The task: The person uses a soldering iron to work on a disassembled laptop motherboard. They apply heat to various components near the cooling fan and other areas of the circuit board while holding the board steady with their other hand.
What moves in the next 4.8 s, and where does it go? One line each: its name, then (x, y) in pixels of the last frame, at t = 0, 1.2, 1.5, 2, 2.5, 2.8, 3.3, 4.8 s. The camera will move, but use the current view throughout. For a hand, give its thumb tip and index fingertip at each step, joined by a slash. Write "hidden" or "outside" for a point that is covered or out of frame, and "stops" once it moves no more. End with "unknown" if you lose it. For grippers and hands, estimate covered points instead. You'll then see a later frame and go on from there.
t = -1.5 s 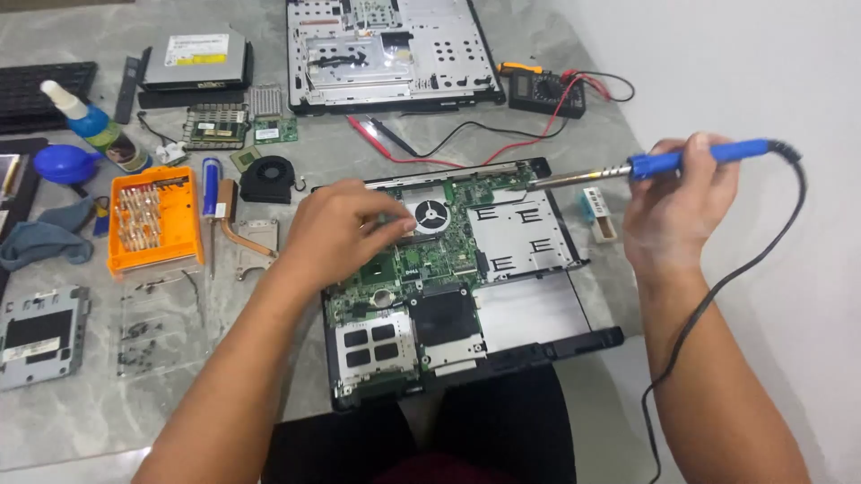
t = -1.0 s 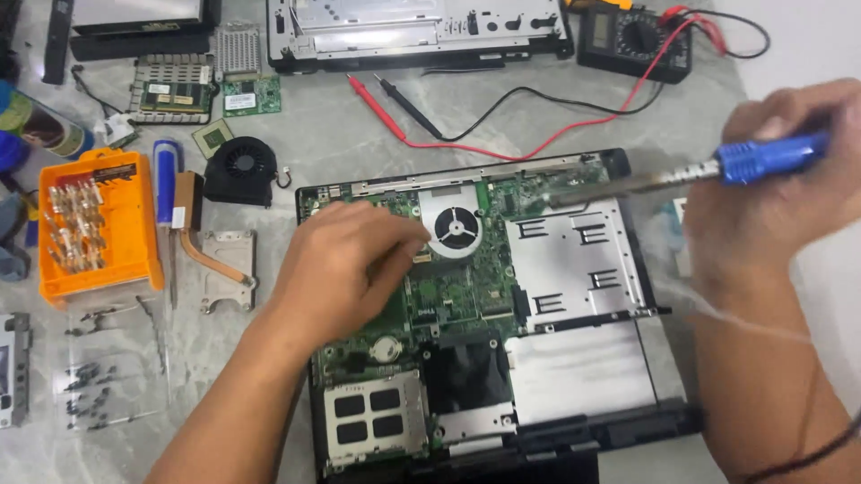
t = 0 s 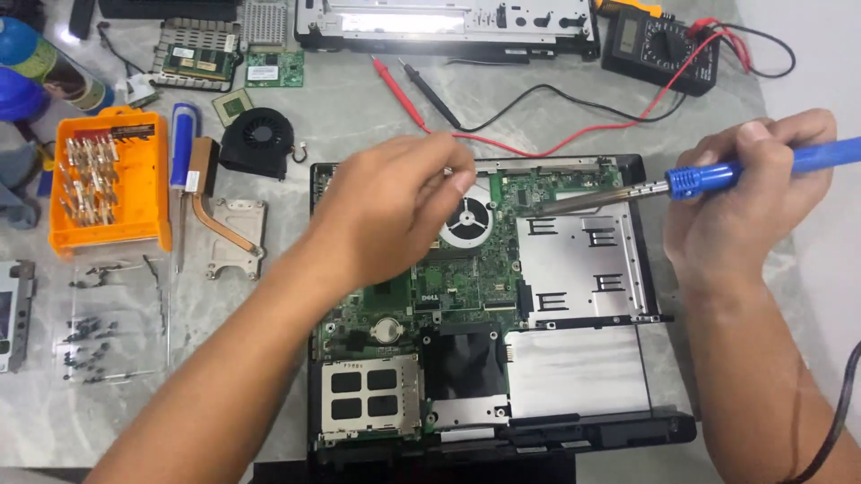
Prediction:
blue-handled soldering iron: (700, 180) (682, 198) (670, 210) stops
left hand: (462, 179)/(458, 188) (464, 203)/(453, 202) (465, 207)/(455, 207) (468, 207)/(459, 207) stops
right hand: (753, 130)/(770, 149) (740, 145)/(757, 172) (732, 157)/(753, 183) (728, 160)/(749, 188) (725, 162)/(749, 190) (726, 162)/(752, 187) (725, 162)/(751, 188) (717, 156)/(749, 183)

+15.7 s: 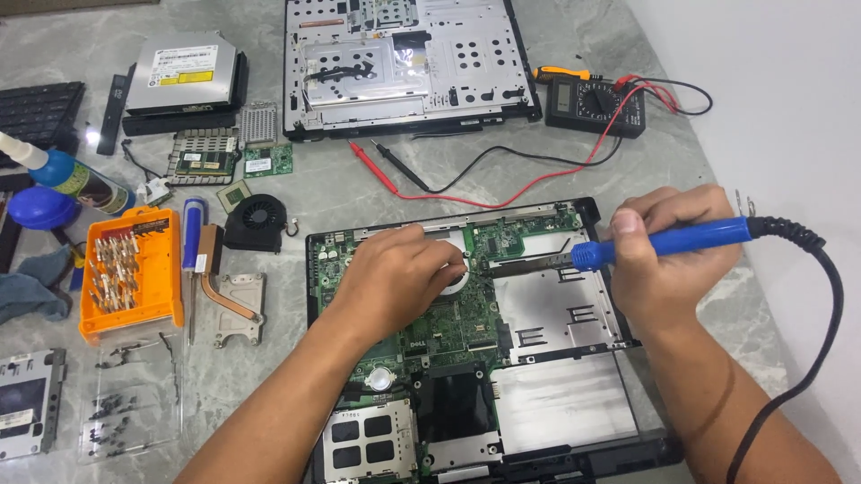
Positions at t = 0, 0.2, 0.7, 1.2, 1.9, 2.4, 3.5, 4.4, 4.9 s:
blue-handled soldering iron: (603, 253) (603, 253) (611, 253) (608, 253) (606, 252) (607, 249) (631, 230) (614, 238) (618, 235)
right hand: (626, 208)/(652, 229) (624, 209)/(652, 230) (636, 206)/(666, 228) (633, 207)/(662, 228) (628, 206)/(658, 226) (631, 203)/(659, 220) (663, 182)/(685, 200) (635, 191)/(661, 209) (644, 188)/(669, 204)

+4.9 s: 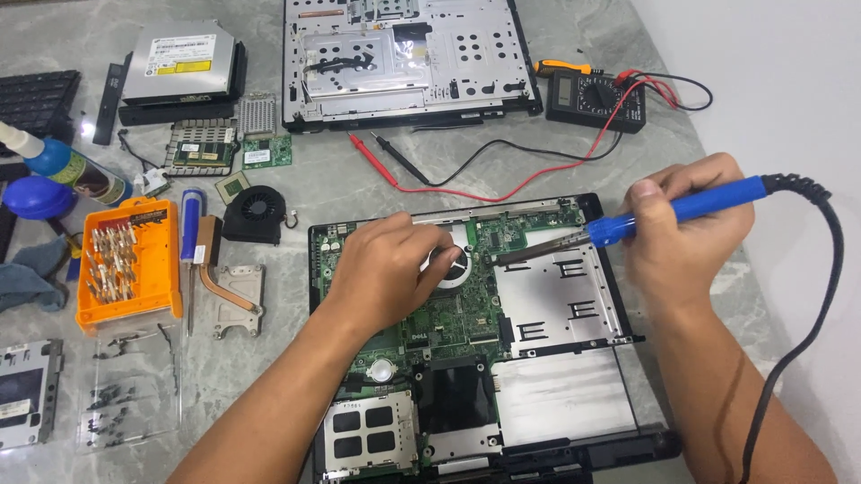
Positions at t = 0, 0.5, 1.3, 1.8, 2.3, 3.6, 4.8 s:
blue-handled soldering iron: (619, 229) (747, 247) (821, 314) (794, 303) (789, 305) (633, 316) (615, 316)
left hand: (452, 248)/(441, 250) (433, 254)/(420, 254) (417, 256)/(414, 253) (414, 256)/(411, 254) (414, 256)/(411, 255) (431, 265)/(431, 260) (440, 265)/(431, 263)
right hand: (645, 182)/(670, 198) (823, 206)/(836, 231) (858, 267)/outside (823, 257)/(846, 290) (817, 257)/(838, 290) (664, 289)/(695, 313) (643, 299)/(676, 320)

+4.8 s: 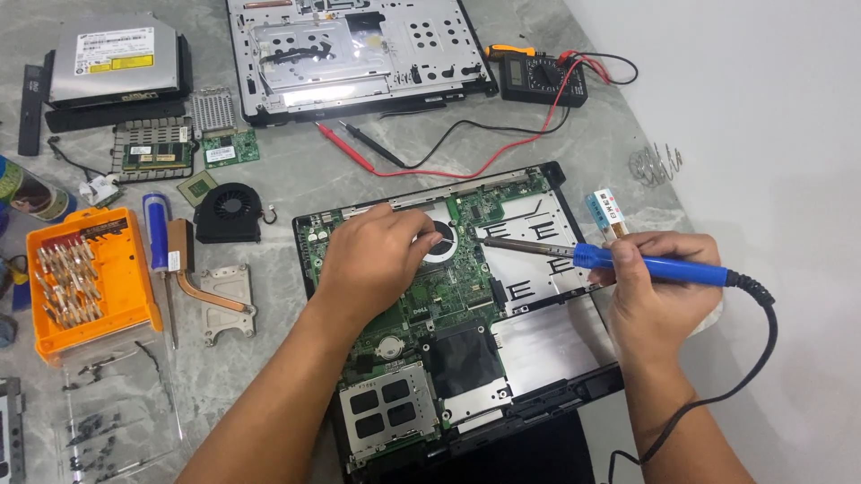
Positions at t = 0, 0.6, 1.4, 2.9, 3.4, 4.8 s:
blue-handled soldering iron: (599, 258) (596, 258) (597, 261) (597, 263) (594, 259) (571, 293)
right hand: (621, 238)/(649, 252) (615, 240)/(646, 252) (619, 241)/(648, 254) (617, 241)/(647, 257) (611, 242)/(642, 253) (574, 278)/(613, 290)

